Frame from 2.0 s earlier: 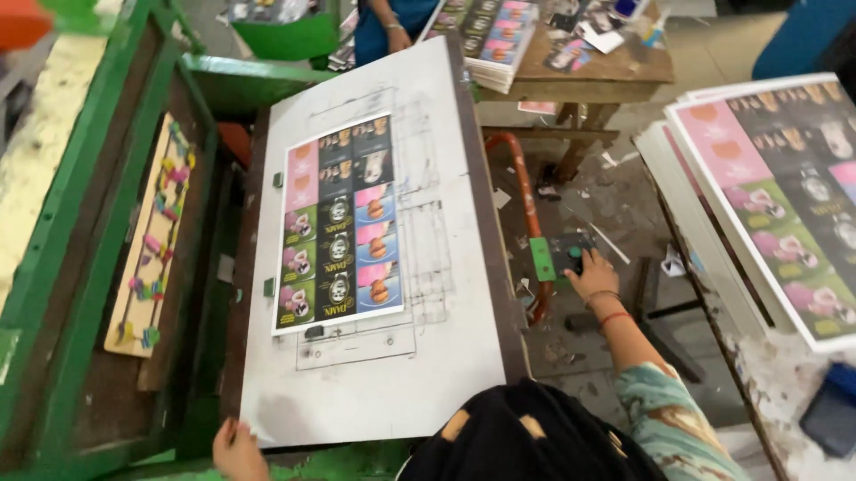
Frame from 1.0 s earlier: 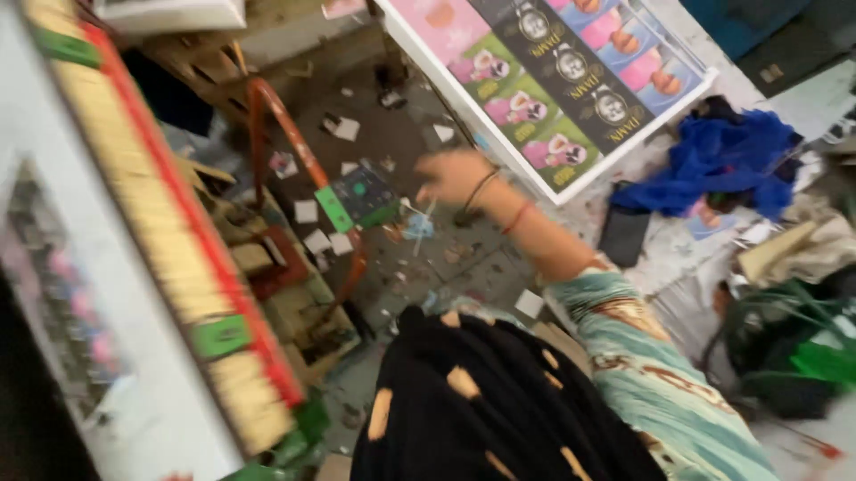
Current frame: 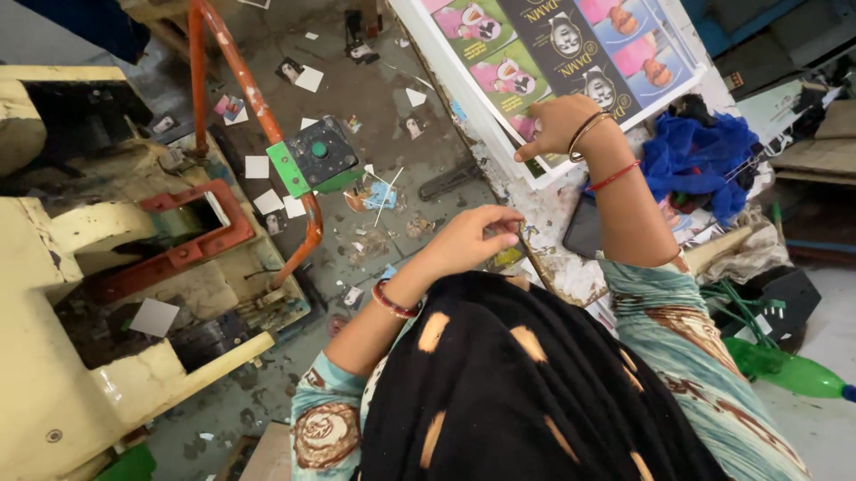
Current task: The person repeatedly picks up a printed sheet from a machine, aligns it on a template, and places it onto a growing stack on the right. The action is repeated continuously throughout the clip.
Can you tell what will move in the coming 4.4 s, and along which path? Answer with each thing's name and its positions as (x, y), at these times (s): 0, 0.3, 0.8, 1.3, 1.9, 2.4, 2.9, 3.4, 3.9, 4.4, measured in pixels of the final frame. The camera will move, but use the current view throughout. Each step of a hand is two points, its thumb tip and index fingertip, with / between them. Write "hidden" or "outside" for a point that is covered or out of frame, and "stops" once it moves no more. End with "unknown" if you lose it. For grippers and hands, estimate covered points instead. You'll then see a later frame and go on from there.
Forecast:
printed card sheet: (548, 33) (541, 33) (532, 2) (475, 97) (281, 72) outside outside outside (59, 159) (25, 243)
left hand: (513, 240)/(521, 218) (534, 168)/(535, 158) (520, 178)/(525, 165) (400, 228)/(410, 222) (210, 359)/(195, 338) outside outside outside (119, 298)/(115, 289) (101, 372)/(90, 359)
right hand: (518, 162)/(540, 122) (518, 156)/(530, 117) (508, 164)/(524, 132) (577, 197)/(601, 178) (397, 238)/(400, 221) (191, 346)/(172, 322) (182, 333)/(171, 316) (252, 298)/(245, 283) (262, 155)/(260, 153) (224, 235)/(220, 218)

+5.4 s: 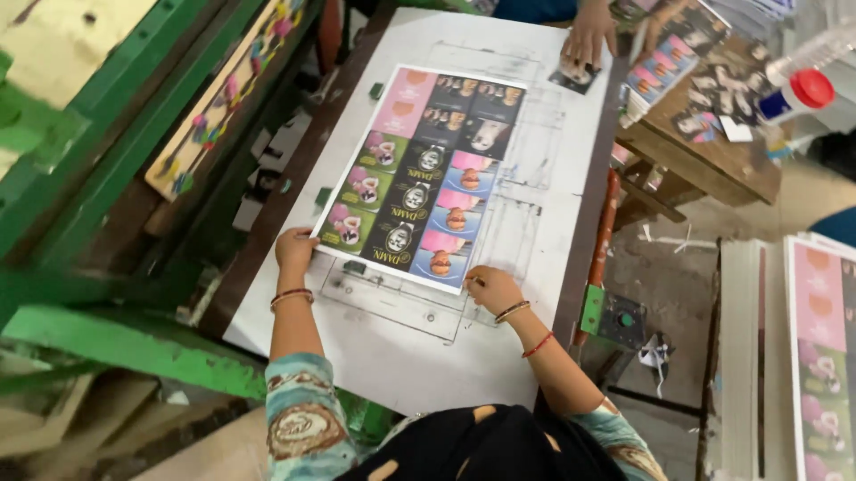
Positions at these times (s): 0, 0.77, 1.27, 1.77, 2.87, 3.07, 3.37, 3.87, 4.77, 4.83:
printed card sheet: (424, 167) (659, 69) stops
printed card sheet: (827, 361) (827, 361) (827, 361) (827, 361) outside outside outside outside (759, 375) (752, 369)
left hand: (318, 238)/(313, 230) (298, 239)/(296, 234) (195, 353)/(187, 343) unknown
right hand: (467, 282)/(467, 281) (594, 312)/(615, 300) (584, 313)/(614, 306) (654, 320)/(664, 307) (814, 427)/(826, 394) (812, 424)/(826, 394) (812, 419)/(821, 390) (817, 423)/(821, 394) outside outside

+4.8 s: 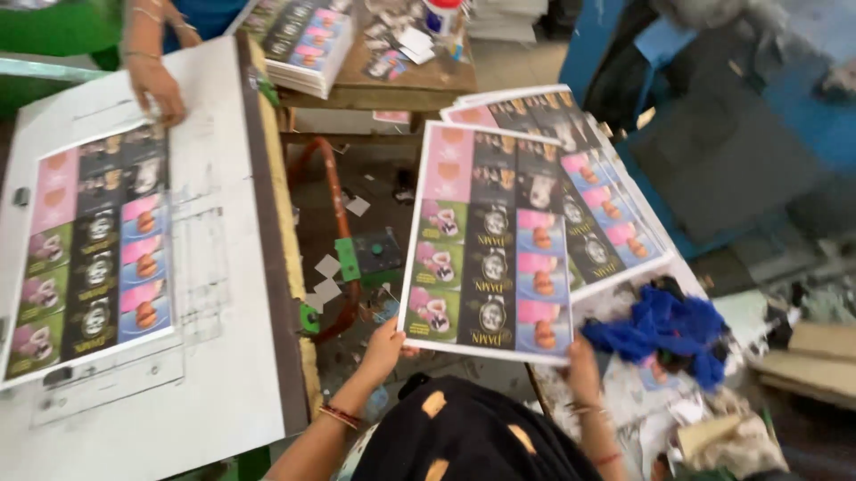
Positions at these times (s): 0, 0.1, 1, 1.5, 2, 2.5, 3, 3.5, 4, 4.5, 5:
printed card sheet: (492, 238) (485, 236) outside (103, 363) (193, 186) (113, 238) (90, 251) (83, 253) stops
printed card sheet: (588, 194) (588, 194) (588, 194) (588, 194) (588, 194) (588, 194) (588, 194) (588, 194) (588, 194) (588, 194) (562, 177)
left hand: (402, 328)/(410, 315) (392, 325)/(401, 311) outside outside (118, 314)/(114, 297) (59, 365)/(51, 359) (34, 385)/(29, 386) outside outside outside (359, 312)/(355, 296)
right hand: (573, 344)/(572, 341) (548, 345)/(552, 336) (179, 333)/(180, 307) (273, 341)/(270, 336) (303, 241)/(299, 237) (224, 316)/(224, 307) (235, 321)/(235, 313) (359, 282)/(371, 266) (363, 287)/(382, 266) (374, 290)/(385, 266) (528, 263)/(563, 223)

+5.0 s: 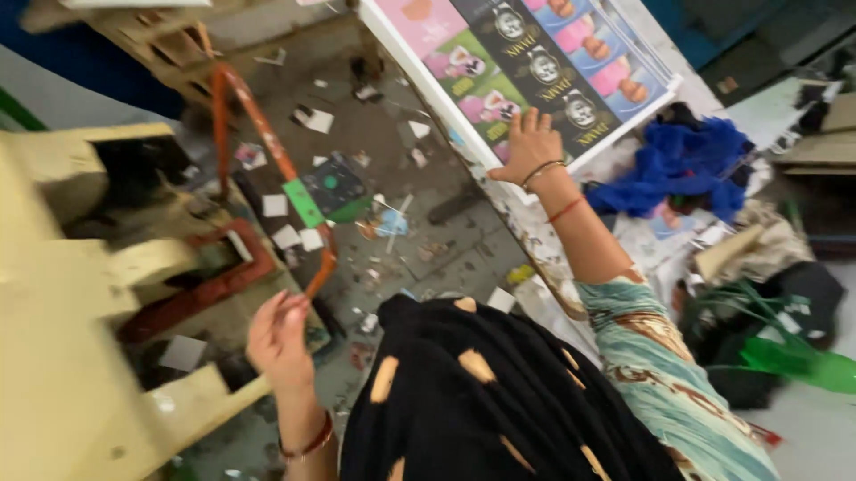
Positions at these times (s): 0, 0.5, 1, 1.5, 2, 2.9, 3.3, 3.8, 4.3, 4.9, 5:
printed card sheet: (515, 40) (518, 52) (513, 50) (500, 49) (478, 108) (108, 162) (110, 249) (95, 254) (101, 260) (96, 245) (96, 245)
left hand: (291, 313)/(281, 296) (463, 232)/(464, 217) (486, 221)/(490, 205) (514, 186)/(507, 170) (447, 233)/(449, 217) (134, 344)/(134, 340) (133, 360)/(131, 358) (137, 363)/(127, 368) (127, 378)/(120, 381) (109, 422)/(91, 429) (101, 440)/(80, 449)
right hand: (490, 174)/(520, 110) (499, 164)/(517, 108) (495, 161)/(511, 116) (495, 160)/(503, 129) (531, 179)/(541, 150) (303, 245)/(291, 218) (231, 284)/(220, 250) (216, 302)/(206, 261) (227, 315)/(227, 282) (396, 205)/(401, 175) (396, 210)/(399, 175)

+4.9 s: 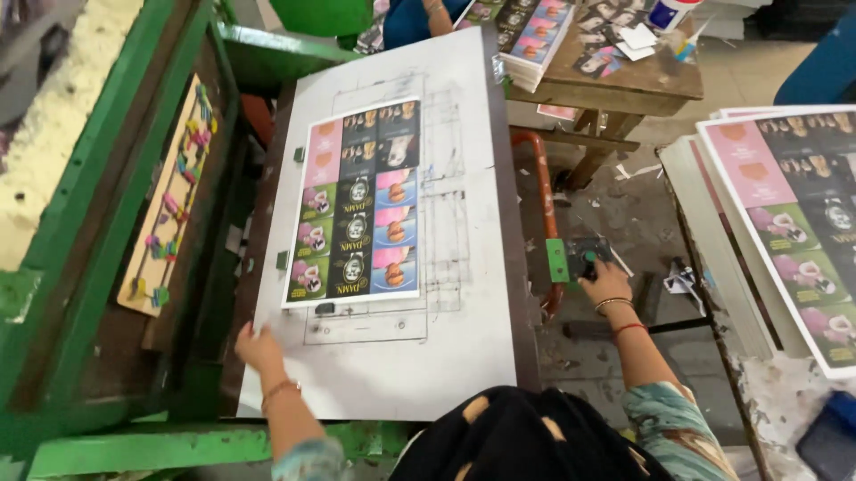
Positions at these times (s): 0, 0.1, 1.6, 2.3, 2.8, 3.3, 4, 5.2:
printed card sheet: (802, 220) (802, 220) outside outside outside (806, 238) (581, 121) (342, 189)
left hand: (264, 322)/(250, 320) (256, 333)/(239, 331) (691, 305)/(693, 291) (757, 315)/(765, 311) (680, 312)/(690, 312) (627, 280)/(626, 272) (409, 291)/(400, 280) (285, 371)/(269, 361)
right hand: (579, 275)/(597, 253) (577, 279)/(595, 252) (771, 274)/(781, 245) (808, 279)/(798, 261) outside (758, 362)/(758, 360) (596, 289)/(601, 271) (452, 265)/(446, 251)

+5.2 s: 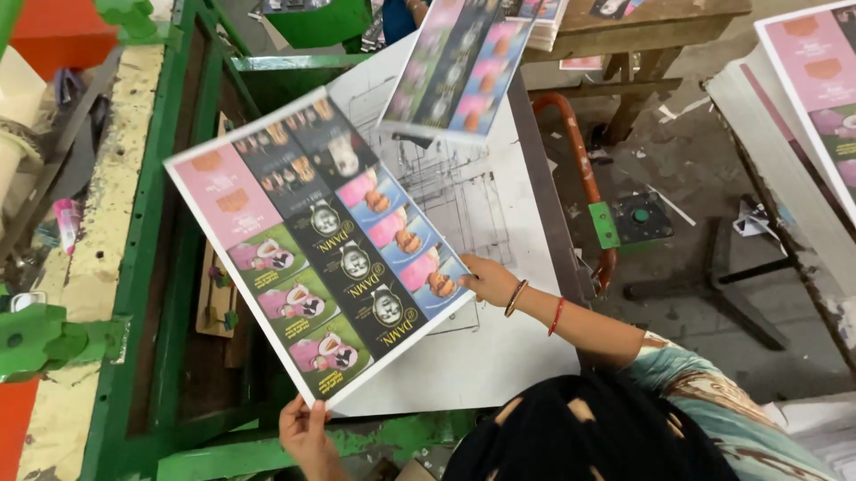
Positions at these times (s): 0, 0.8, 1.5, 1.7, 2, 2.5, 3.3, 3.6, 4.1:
printed card sheet: (328, 234) (453, 164) (428, 215) (410, 236) (420, 234) (430, 209) (398, 231) (397, 229) (409, 201)
left hand: (319, 404)/(303, 396) (412, 277)/(404, 272) (400, 339)/(387, 329) (395, 379)/(375, 366) (383, 357)/(368, 345) (380, 335)/(369, 324) (351, 357)/(344, 347) (350, 346)/(342, 337) (358, 305)/(350, 300)
right hand: (461, 280)/(454, 266) (555, 206)/(554, 199) (544, 243)/(540, 238) (543, 259)/(535, 259) (546, 255)/(536, 255) (538, 249)/(534, 238) (497, 269)/(489, 257) (495, 266)/(490, 255) (482, 283)/(482, 258)

